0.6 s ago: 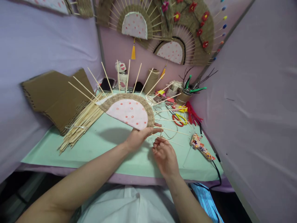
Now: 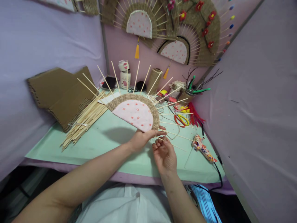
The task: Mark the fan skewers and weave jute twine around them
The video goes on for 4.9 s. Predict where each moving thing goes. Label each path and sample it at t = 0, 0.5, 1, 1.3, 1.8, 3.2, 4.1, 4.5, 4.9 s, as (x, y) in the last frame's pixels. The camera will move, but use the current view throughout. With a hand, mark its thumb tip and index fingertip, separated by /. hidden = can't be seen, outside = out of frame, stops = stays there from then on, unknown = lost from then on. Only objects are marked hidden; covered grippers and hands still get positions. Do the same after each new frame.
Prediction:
skewer fan with pink dotted center: (134, 110) (133, 110) (140, 112) (140, 112) (137, 111) (143, 114) (136, 110) (131, 108) (133, 110)
jute twine strand: (173, 133) (173, 133) (173, 133) (174, 133) (179, 136) (171, 126) (172, 129) (172, 134) (171, 132)
left hand: (162, 132)/(165, 131) (158, 130)/(163, 128) (157, 131)/(163, 131) (157, 131)/(164, 132) (154, 127)/(160, 128) (157, 132)/(165, 135) (155, 127)/(162, 129) (154, 124)/(159, 125) (156, 126)/(162, 127)
right hand: (163, 139)/(165, 141) (162, 147)/(162, 140) (174, 137)/(171, 128) (170, 139)/(169, 138) (197, 146)/(200, 143) (173, 124)/(174, 126) (184, 133)/(184, 130) (167, 147)/(167, 149) (164, 138)/(164, 136)

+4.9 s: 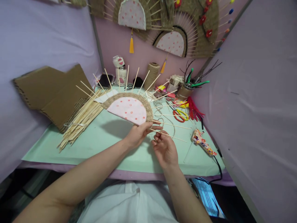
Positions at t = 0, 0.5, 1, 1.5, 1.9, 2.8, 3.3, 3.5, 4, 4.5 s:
right hand: (162, 134)/(162, 132) (161, 134)/(161, 132) (160, 133)/(161, 132) (162, 134)/(166, 131) stops

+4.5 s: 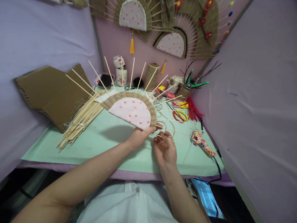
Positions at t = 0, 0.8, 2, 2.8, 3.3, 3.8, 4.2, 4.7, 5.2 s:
skewer fan with pink dotted center: (131, 108) (131, 108) (128, 109) (126, 108) (124, 106) (129, 106) (131, 109) stops
left hand: (157, 128)/(161, 125) (156, 128)/(161, 126) (152, 123)/(156, 122) (151, 122)/(156, 122) (150, 120)/(155, 119) (155, 125)/(159, 122) (158, 128)/(161, 125) stops
right hand: (163, 135)/(167, 133) (162, 136)/(167, 134) (149, 155)/(152, 151) unknown

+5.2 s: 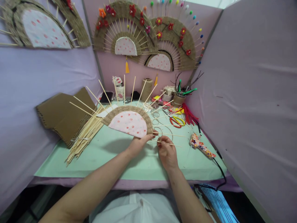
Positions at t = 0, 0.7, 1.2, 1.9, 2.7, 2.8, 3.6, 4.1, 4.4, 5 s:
left hand: (153, 135)/(157, 132) (153, 135)/(157, 133) (153, 136)/(157, 133) (153, 136)/(156, 133) (152, 135)/(155, 133) (152, 135)/(155, 133) (148, 129)/(155, 130) (146, 127)/(153, 129) (144, 125)/(152, 127) (150, 130)/(156, 132)
right hand: (162, 142)/(161, 140) (161, 142)/(161, 143) (161, 142)/(162, 143) (160, 141)/(160, 143) (159, 142)/(159, 142) (158, 142)/(159, 142) (161, 142)/(160, 138) (163, 140)/(165, 134) (165, 138)/(164, 140) (162, 140)/(161, 139)

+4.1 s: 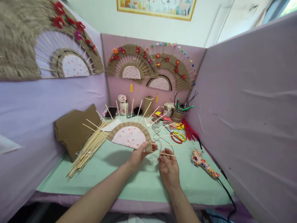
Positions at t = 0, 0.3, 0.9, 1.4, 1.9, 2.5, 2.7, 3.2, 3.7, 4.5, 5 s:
floral hot glue gun: (203, 164) (203, 164) (203, 164) (203, 164) (203, 164) (203, 164) (203, 164) (200, 160) (196, 157) (171, 156) (172, 156)
jute twine strand: (165, 146) (164, 146) (164, 148) (164, 148) (158, 155) stops
left hand: (148, 142)/(154, 144) (146, 140)/(153, 142) (151, 145)/(157, 148) (147, 141)/(155, 140) (147, 142)/(154, 140) (150, 145)/(157, 142) (149, 144)/(155, 140) (146, 141)/(152, 138) (146, 141)/(152, 138) (148, 143)/(154, 141) (149, 144)/(154, 141)
right hand: (164, 156)/(166, 150) (166, 154)/(165, 156) (163, 156)/(163, 155) (164, 158)/(164, 156) (189, 158)/(193, 156) (162, 162)/(164, 150) (184, 159)/(185, 151) (200, 166)/(203, 158) (189, 162)/(185, 157) (167, 164)/(164, 166) (167, 162)/(164, 159)

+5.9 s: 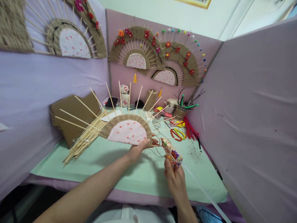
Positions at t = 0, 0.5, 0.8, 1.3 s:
floral hot glue gun: (172, 153) (172, 153) (171, 153) (198, 150)
left hand: (150, 139)/(156, 138) (150, 139)/(156, 137) (150, 138)/(156, 138) (147, 135)/(153, 133)
right hand: (166, 158)/(162, 161) (166, 159)/(163, 163) (166, 159)/(162, 161) (193, 155)/(196, 152)

